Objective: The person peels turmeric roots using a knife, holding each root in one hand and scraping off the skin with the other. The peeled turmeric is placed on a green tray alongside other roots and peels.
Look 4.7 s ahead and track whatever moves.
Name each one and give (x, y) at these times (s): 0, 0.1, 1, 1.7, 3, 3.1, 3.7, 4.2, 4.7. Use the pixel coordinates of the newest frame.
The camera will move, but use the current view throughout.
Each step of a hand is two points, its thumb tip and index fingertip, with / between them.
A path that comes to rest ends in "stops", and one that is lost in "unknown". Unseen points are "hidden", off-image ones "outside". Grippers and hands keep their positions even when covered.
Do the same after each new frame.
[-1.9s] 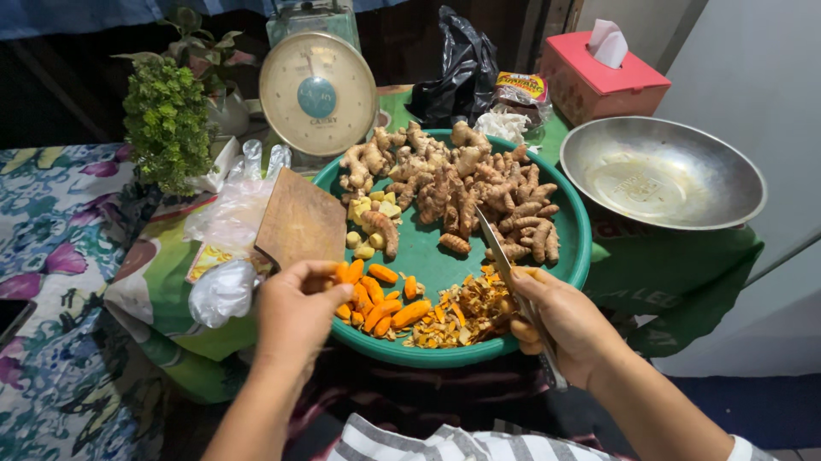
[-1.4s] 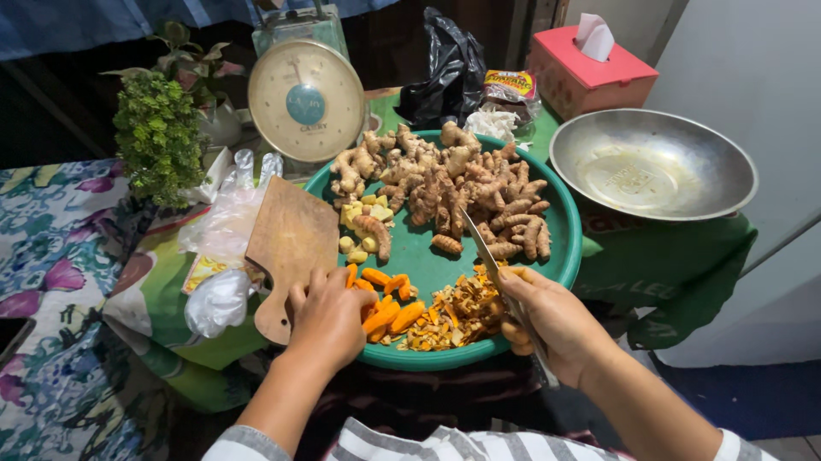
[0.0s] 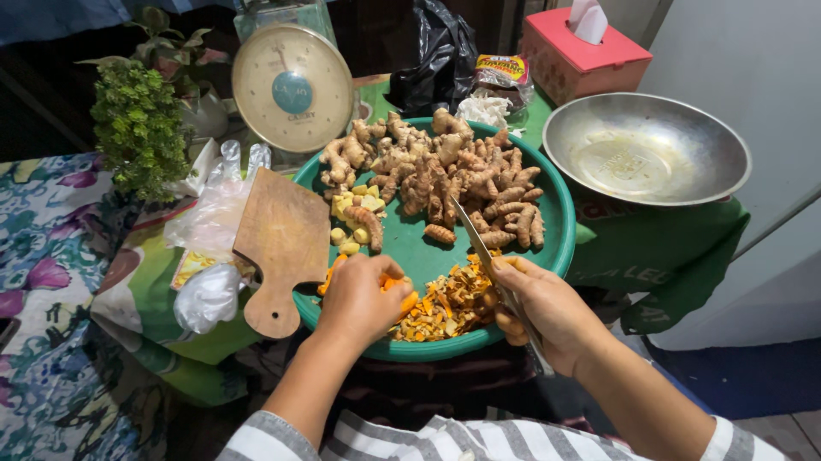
kitchen knife: (495, 273) (497, 273) (494, 273) (509, 264) (524, 222) (524, 225) (522, 227) (526, 234) (522, 245)
small turmeric root: hidden hidden hidden hidden hidden hidden hidden (440, 142) (452, 201)
bunch of brown unpeeled turmeric roots: (431, 190) (431, 190) (431, 190) (431, 190) (466, 182) (469, 178) (449, 183) stops
left hand: (413, 287)/(398, 278) (403, 305)/(394, 272) (358, 278)/(357, 275) (453, 266)/(419, 162) (479, 199)/(467, 131) (481, 192)/(461, 126) (405, 193)/(399, 183) (423, 144)/(425, 140) (458, 203)/(460, 178)
right hand: (499, 265)/(485, 273) (501, 265)/(486, 272) (500, 266)/(485, 273) (522, 264)/(501, 263) (542, 204)/(511, 228) (544, 209)/(511, 221) (537, 214)/(517, 235) (542, 224)/(512, 231) (525, 241)/(515, 245)

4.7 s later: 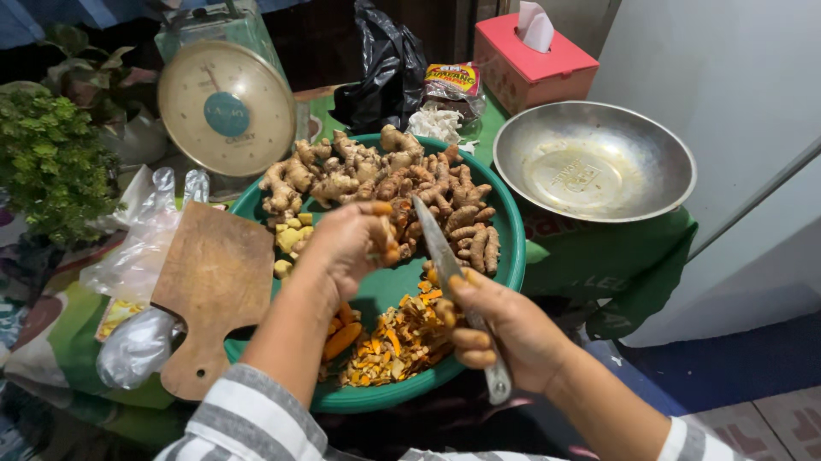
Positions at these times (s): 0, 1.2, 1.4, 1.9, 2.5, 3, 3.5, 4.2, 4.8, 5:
kitchen knife: (455, 288) (428, 268) (405, 288) (430, 282) (381, 334) (378, 325) (380, 316) (380, 327) (396, 335) (397, 321)
small turmeric root: (387, 237) (339, 296) (331, 306) (357, 308) (354, 293) (360, 289) (361, 292) (356, 292) (366, 300) (373, 305)
left hand: (392, 240)/(396, 210) (350, 314)/(365, 280) (331, 308)/(341, 290) (370, 325)/(369, 280) (356, 301)/(343, 278) (354, 297)/(346, 274) (358, 305)/(352, 280) (347, 304)/(351, 279) (361, 308)/(364, 285) (369, 314)/(371, 292)
right hand: (458, 284)/(449, 288) (439, 299)/(435, 279) (417, 311)/(410, 296) (424, 292)/(417, 311) (372, 329)/(360, 290) (376, 336)/(365, 293) (387, 327)/(378, 310) (381, 339)/(367, 287) (382, 334)/(357, 293) (401, 325)/(386, 305)

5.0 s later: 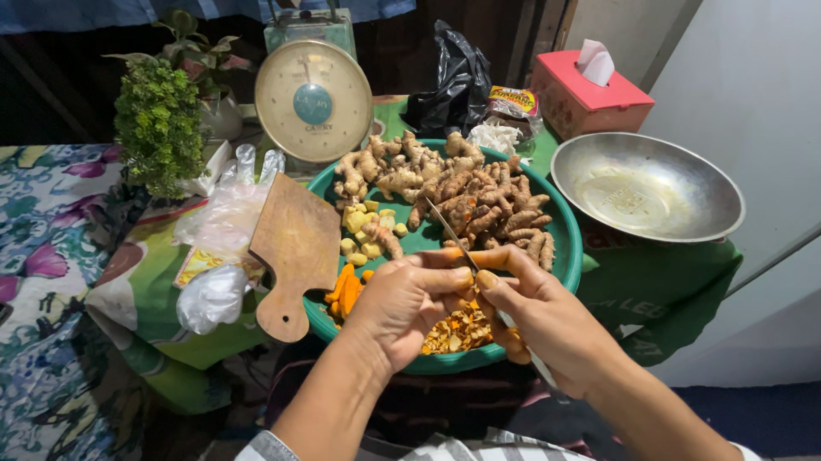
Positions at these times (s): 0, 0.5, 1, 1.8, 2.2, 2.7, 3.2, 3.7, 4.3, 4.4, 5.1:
kitchen knife: (484, 282) (494, 274) (482, 276) (453, 264) (395, 237) (542, 210) (467, 286) (445, 307) (444, 297) (445, 296) (452, 296)
small turmeric root: (462, 266) (453, 262) (456, 262) (368, 266) (359, 272) (389, 276) (426, 270) (416, 271) (422, 273) (423, 274) (432, 279)
large curved pinkish-brown turmeric root: (385, 238) (385, 238) (385, 238) (385, 238) (452, 233) (521, 228) (521, 243) stops
left hand: (460, 272)/(459, 257) (444, 262)/(449, 246) (447, 264)/(454, 252) (372, 265)/(369, 257) (365, 274)/(363, 266) (394, 278)/(390, 267) (424, 270)/(416, 254) (410, 269)/(407, 256) (412, 274)/(410, 262) (417, 272)/(414, 263) (422, 280)/(421, 268)
right hand: (489, 284)/(472, 269) (501, 271)/(477, 247) (485, 280)/(466, 250) (424, 281)/(446, 299) (384, 262)/(400, 245) (529, 249)/(545, 208) (462, 275)/(451, 259) (439, 299)/(426, 267) (439, 295)/(425, 281) (438, 293)/(428, 283) (441, 281)/(434, 275)

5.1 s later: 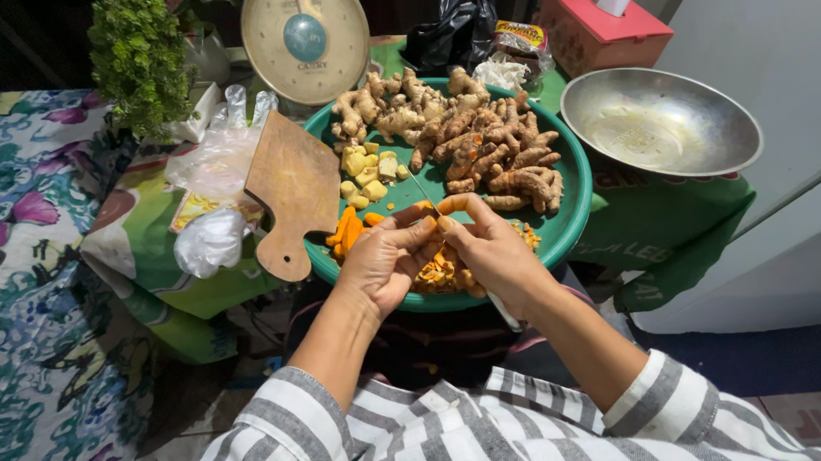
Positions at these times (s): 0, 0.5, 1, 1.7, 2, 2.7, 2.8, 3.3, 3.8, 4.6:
small turmeric root: (431, 222) (425, 218) (413, 217) (428, 224) (428, 225) (410, 212) (410, 213) (416, 222) stops
left hand: (421, 222)/(420, 210) (415, 219)/(416, 208) (406, 215)/(407, 208) (419, 221)/(421, 212) (418, 219)/(419, 211) (406, 220)/(404, 205) (403, 221)/(401, 205) (408, 222)/(410, 210) stops
right hand: (440, 220)/(433, 215) (455, 212)/(441, 210) (440, 238)/(419, 213) (435, 222)/(425, 217) (440, 222)/(428, 219) (438, 232)/(421, 212) (438, 238)/(419, 215) (429, 233)/(419, 223) (433, 231)/(422, 215) (435, 236)/(419, 211)

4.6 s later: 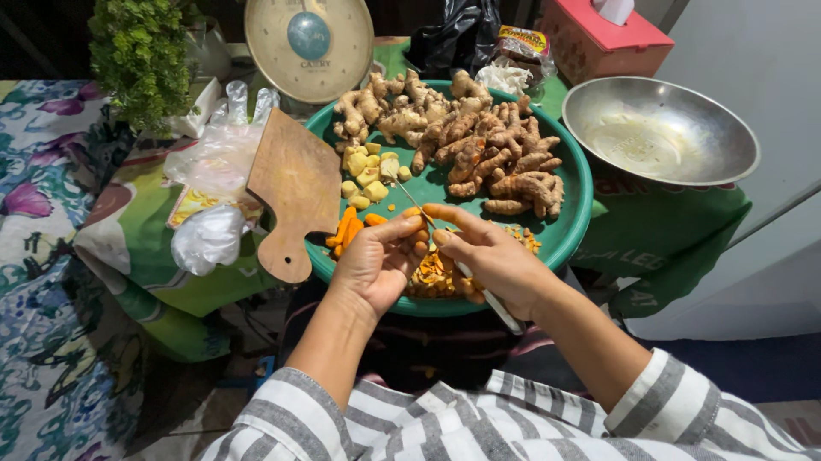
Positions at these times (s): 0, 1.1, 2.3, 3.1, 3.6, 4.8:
small turmeric root: (418, 222) (409, 215) (433, 230) (406, 217) (413, 219) (428, 230)
left hand: (411, 220)/(416, 213) (402, 219)/(400, 206) (423, 232)/(436, 219) (403, 216)/(401, 209) (409, 221)/(404, 212) (416, 229)/(429, 219)
right hand: (439, 239)/(423, 212) (441, 242)/(421, 212) (446, 224)/(440, 225) (440, 241)/(419, 216) (432, 237)/(422, 224) (441, 229)/(432, 224)

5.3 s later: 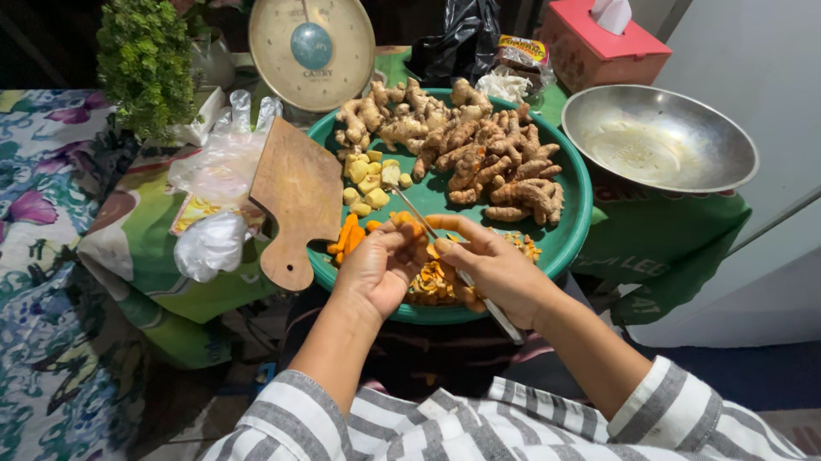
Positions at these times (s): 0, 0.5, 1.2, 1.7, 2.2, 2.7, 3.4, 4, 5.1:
kitchen knife: (450, 256) (447, 258) (450, 256) (450, 253) (451, 255) (451, 257) (453, 256) (451, 257) (525, 229)
small turmeric root: (409, 225) (412, 231) (419, 231) (417, 232) (421, 237) (412, 229) (418, 231) (414, 228) (398, 237)
left hand: (405, 227)/(406, 220) (403, 231)/(406, 223) (416, 233)/(417, 226) (412, 230)/(415, 218) (422, 232)/(425, 225) (402, 228)/(403, 223) (408, 228)/(403, 221) (409, 228)/(397, 221) (389, 244)/(389, 225)
right hand: (441, 247)/(422, 224) (435, 251)/(421, 232) (435, 242)/(429, 237) (437, 243)/(426, 223) (435, 242)/(428, 232) (441, 246)/(426, 227) (438, 242)/(427, 230) (439, 243)/(426, 224) (518, 215)/(507, 212)

